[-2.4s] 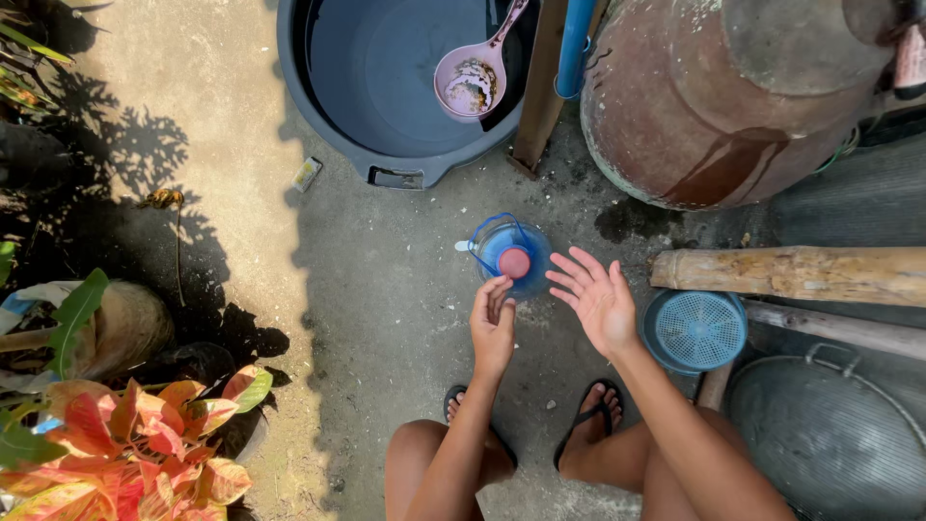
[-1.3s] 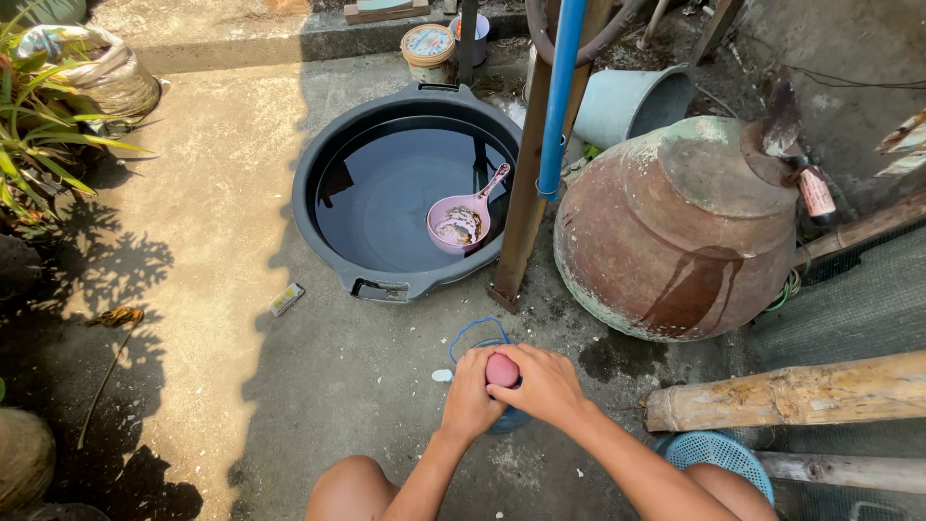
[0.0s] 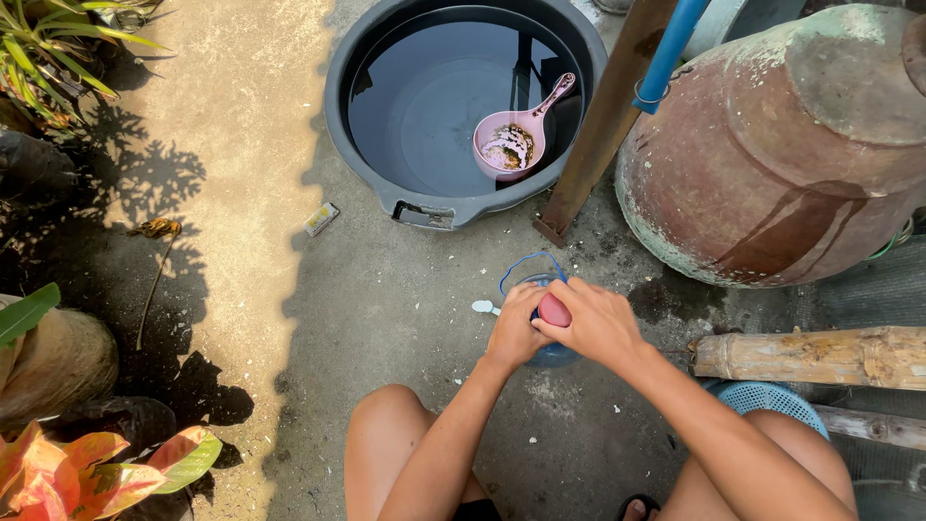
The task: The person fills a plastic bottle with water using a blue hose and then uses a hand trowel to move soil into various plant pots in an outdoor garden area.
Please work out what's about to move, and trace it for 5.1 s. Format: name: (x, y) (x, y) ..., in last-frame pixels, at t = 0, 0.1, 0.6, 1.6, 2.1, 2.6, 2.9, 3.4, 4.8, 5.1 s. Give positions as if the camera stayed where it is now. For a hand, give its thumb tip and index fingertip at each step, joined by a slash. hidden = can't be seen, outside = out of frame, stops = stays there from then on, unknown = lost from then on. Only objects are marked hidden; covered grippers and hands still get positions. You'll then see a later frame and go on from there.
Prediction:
red bottle cap: (554, 310) (554, 308) (553, 307) (552, 309) (549, 316) (576, 277) (625, 280) (603, 361) stops
blue hose: (670, 55) (670, 55) (670, 55) (670, 55) (670, 55) (670, 55) (670, 55) (670, 55) (686, 118) (628, 152)
left hand: (562, 328)/(553, 287) (564, 328)/(555, 290) (565, 328)/(559, 293) (570, 325)/(562, 292) (573, 327)/(564, 297) (581, 327)/(568, 296) (586, 324)/(567, 297) (589, 316)/(563, 298) (673, 222)/(665, 198) (588, 185)/(626, 203)
right hand: (536, 324)/(552, 294) (538, 326)/(554, 297) (535, 320)/(561, 281) (542, 333)/(550, 282) (541, 336)/(542, 301) (577, 292)/(583, 266) (610, 276)/(627, 268) (586, 369)/(605, 344) (589, 250)/(600, 239) (597, 272)/(627, 237)

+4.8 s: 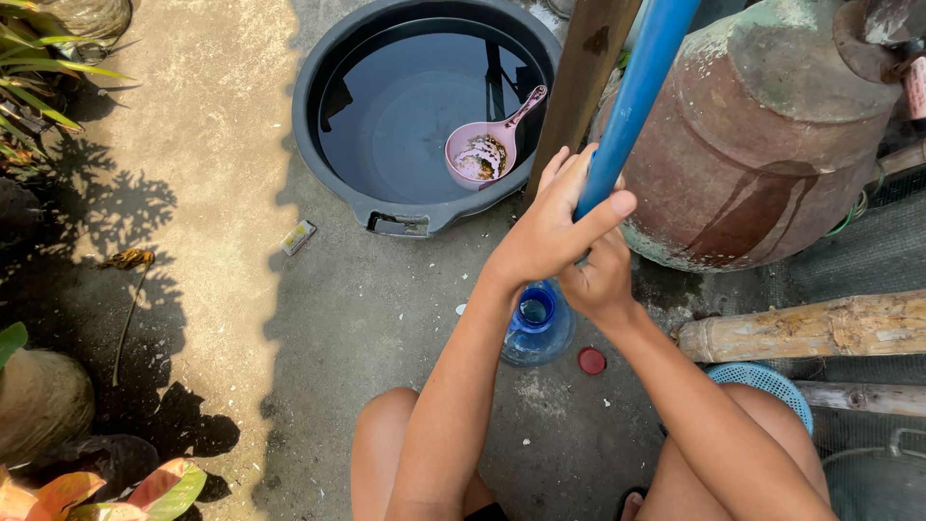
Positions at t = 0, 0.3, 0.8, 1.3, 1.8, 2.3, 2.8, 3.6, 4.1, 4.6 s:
blue hose: (634, 104) (584, 142) (637, 170) (647, 182) (626, 186) (628, 195) (634, 191) (631, 192) stops
left hand: (629, 203)/(622, 182) (548, 176)/(588, 191) (558, 267)/(578, 265) (519, 280)/(529, 274) (514, 296)/(531, 286) (513, 311)/(530, 286) (514, 319)/(530, 290) (519, 325)/(531, 290) (517, 321)/(531, 291) (526, 315)/(538, 286)
right hand: (557, 241)/(567, 229) (567, 262)/(593, 225) (541, 301)/(556, 272) (565, 286)/(570, 276) (556, 283)/(556, 272) stops

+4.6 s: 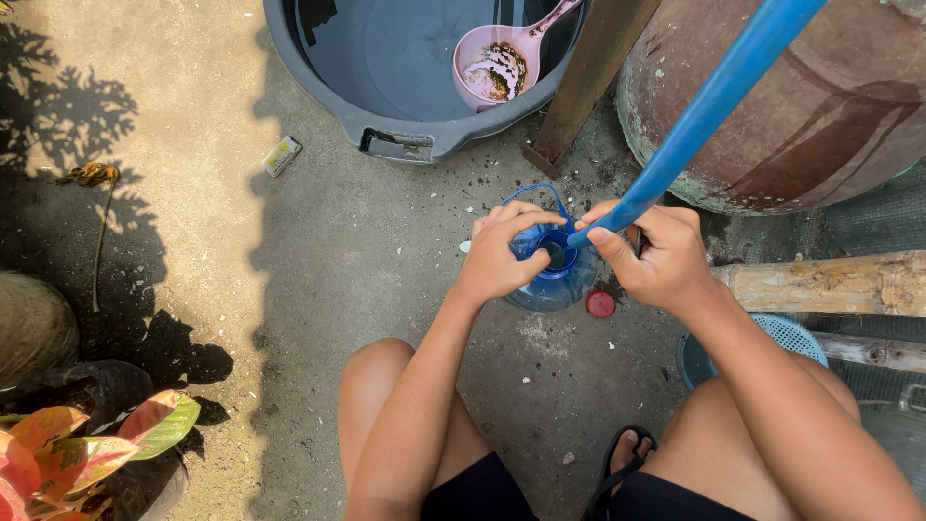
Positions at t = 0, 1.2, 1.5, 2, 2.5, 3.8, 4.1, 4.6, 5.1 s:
blue hose: (699, 123) (677, 133) (680, 133) (684, 131) (698, 132) (673, 133) stops
left hand: (543, 259)/(559, 227) (573, 256)/(570, 222) (576, 254)/(572, 232) (542, 271)/(558, 220) (554, 281)/(551, 233) stops
right hand: (589, 231)/(590, 219) (578, 243)/(584, 223) (576, 243)/(584, 224) (587, 233)/(588, 219) (629, 201)/(617, 189) (655, 179)/(621, 149) (657, 175)/(624, 143) stops

